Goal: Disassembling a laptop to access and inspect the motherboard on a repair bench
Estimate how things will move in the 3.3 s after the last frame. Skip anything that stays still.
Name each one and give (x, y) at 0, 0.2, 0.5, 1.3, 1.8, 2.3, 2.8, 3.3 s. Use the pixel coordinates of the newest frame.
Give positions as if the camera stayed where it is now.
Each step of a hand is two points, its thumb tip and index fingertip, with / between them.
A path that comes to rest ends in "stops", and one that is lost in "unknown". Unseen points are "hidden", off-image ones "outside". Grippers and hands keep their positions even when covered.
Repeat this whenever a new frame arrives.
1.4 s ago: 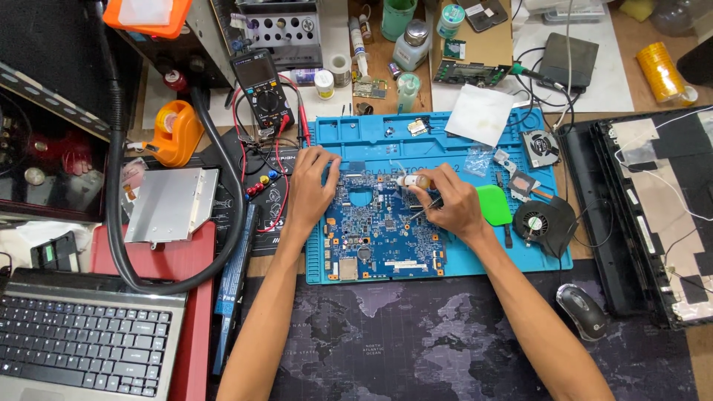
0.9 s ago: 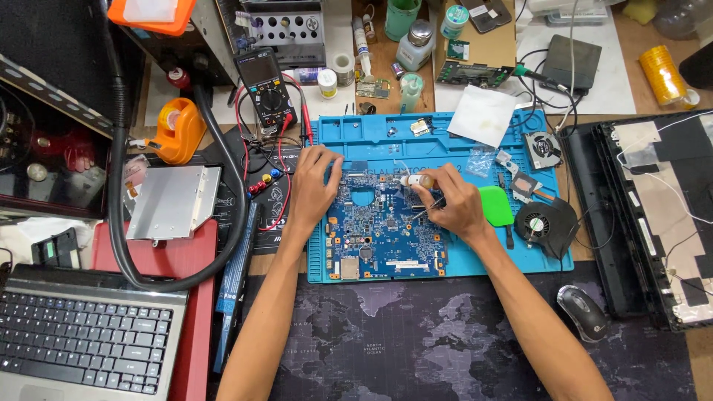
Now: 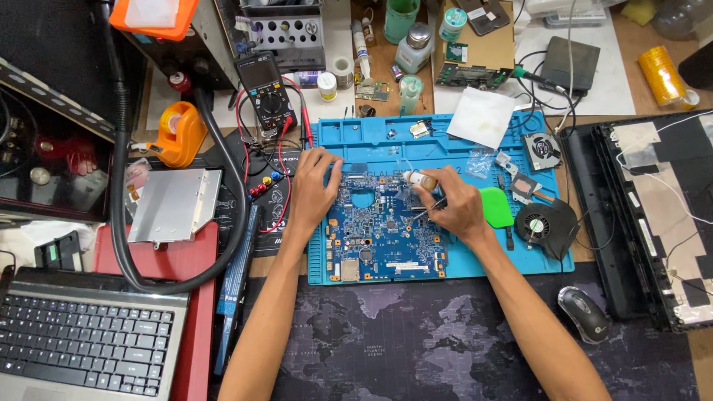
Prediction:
small bottle with white cap: (421, 179) (432, 173) (426, 168) (393, 133) (372, 116) (368, 108) (378, 94) (383, 90)
metal tweezers: (431, 207) (435, 206) (433, 204) (401, 160) (380, 132) (377, 120) (388, 99) (378, 90)
right hand: (417, 186)/(422, 175) (428, 181)/(435, 172) (432, 173)/(426, 156) (390, 143)/(390, 123) (372, 123)/(371, 106) (365, 107)/(368, 96) (383, 97)/(384, 84) (378, 95)/(389, 85)

